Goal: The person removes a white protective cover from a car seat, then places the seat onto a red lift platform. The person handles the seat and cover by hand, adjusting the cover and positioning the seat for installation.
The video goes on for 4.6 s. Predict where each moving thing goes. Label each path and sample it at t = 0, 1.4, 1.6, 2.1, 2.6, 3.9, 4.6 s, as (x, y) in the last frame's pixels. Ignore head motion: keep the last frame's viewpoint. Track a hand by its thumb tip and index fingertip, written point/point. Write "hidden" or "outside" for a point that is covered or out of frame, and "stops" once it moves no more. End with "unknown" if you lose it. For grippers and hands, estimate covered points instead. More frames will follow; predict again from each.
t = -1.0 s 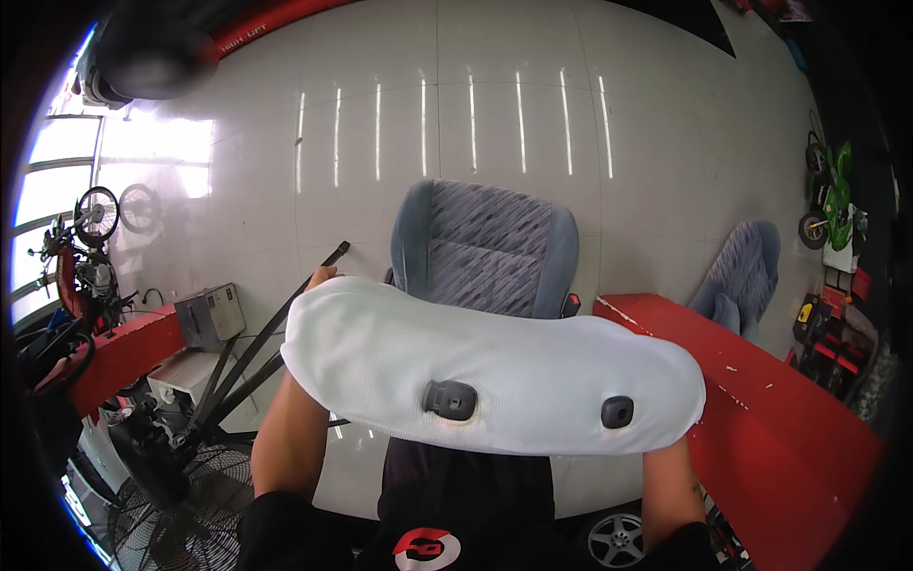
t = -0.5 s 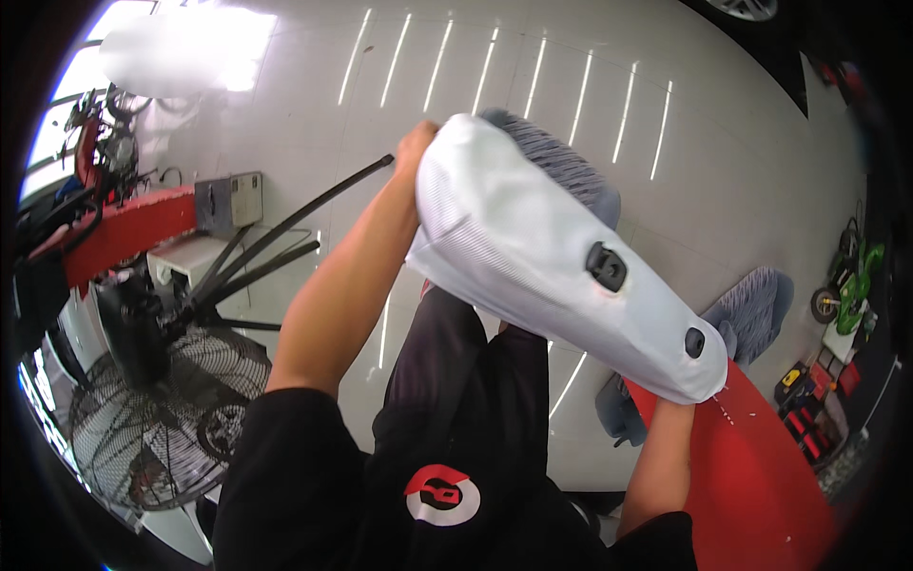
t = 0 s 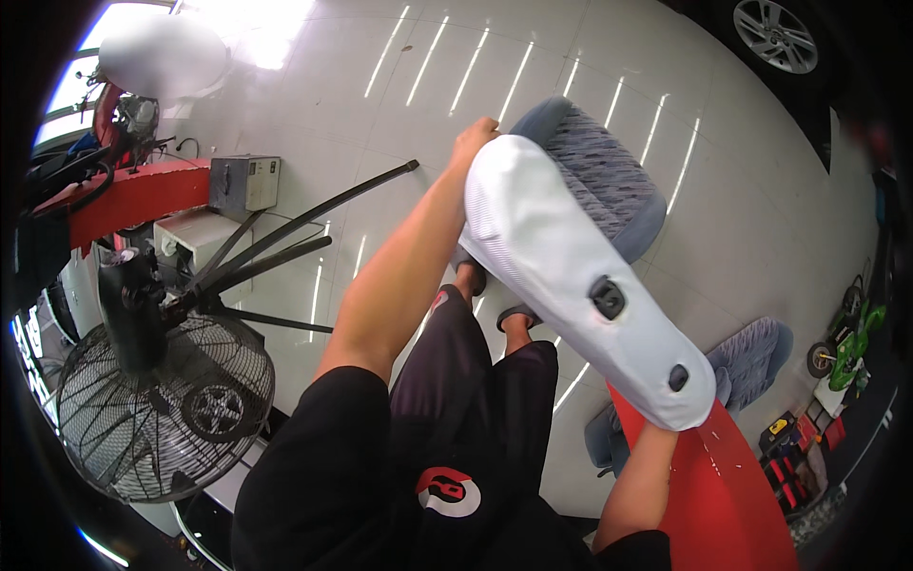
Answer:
grey car seat with white-covered backrest: (571, 243) (538, 170) (528, 156) (533, 107) (548, 119) (633, 185) (594, 132)
left hand: (500, 135)/(492, 125) (417, 81)/(441, 92) (419, 50)/(438, 62) (411, 14)/(416, 3) (422, 25)/(414, 10) (657, 386)/(676, 319) (519, 142)/(488, 135)
right hand: (686, 369)/(695, 343) (579, 307)/(603, 319) (553, 279)/(585, 287) (540, 195)/(573, 204) (554, 199)/(585, 206) (650, 308)/(650, 297) (647, 284)/(664, 214)

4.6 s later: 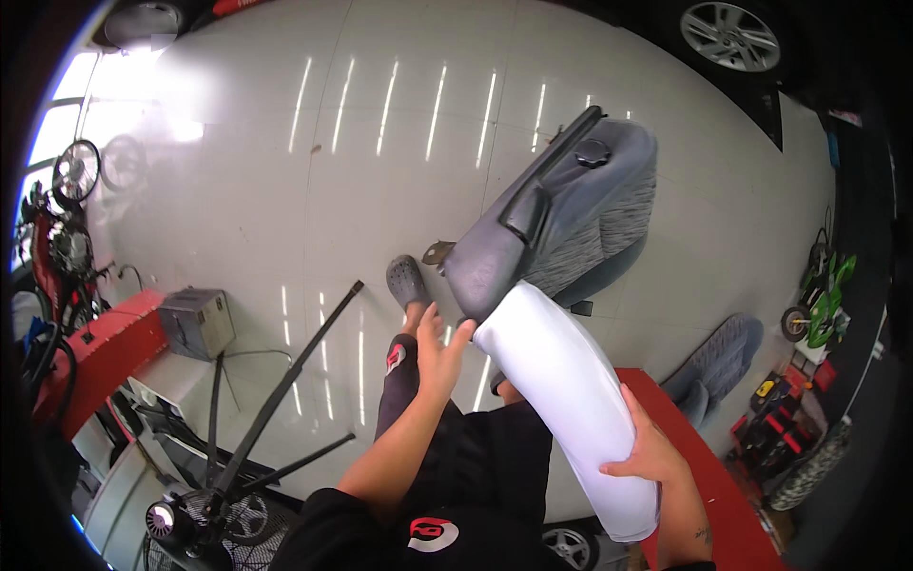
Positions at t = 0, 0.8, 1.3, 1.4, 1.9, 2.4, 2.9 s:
grey car seat with white-covered backrest: (549, 297) (530, 282) (510, 277) (515, 279) (543, 288) (547, 292) (560, 300)
left hand: (470, 324)/(434, 305) (494, 314)/(492, 305) (481, 301)/(479, 285) (487, 323)/(482, 303) (510, 362)/(498, 344) (506, 399)/(504, 352) (504, 331)/(504, 325)
right hand: (604, 471)/(623, 386) (531, 364)/(558, 302) (529, 364)/(549, 302) (536, 383)/(554, 319) (562, 409)/(567, 351) (571, 410)/(572, 360) (585, 406)/(588, 358)

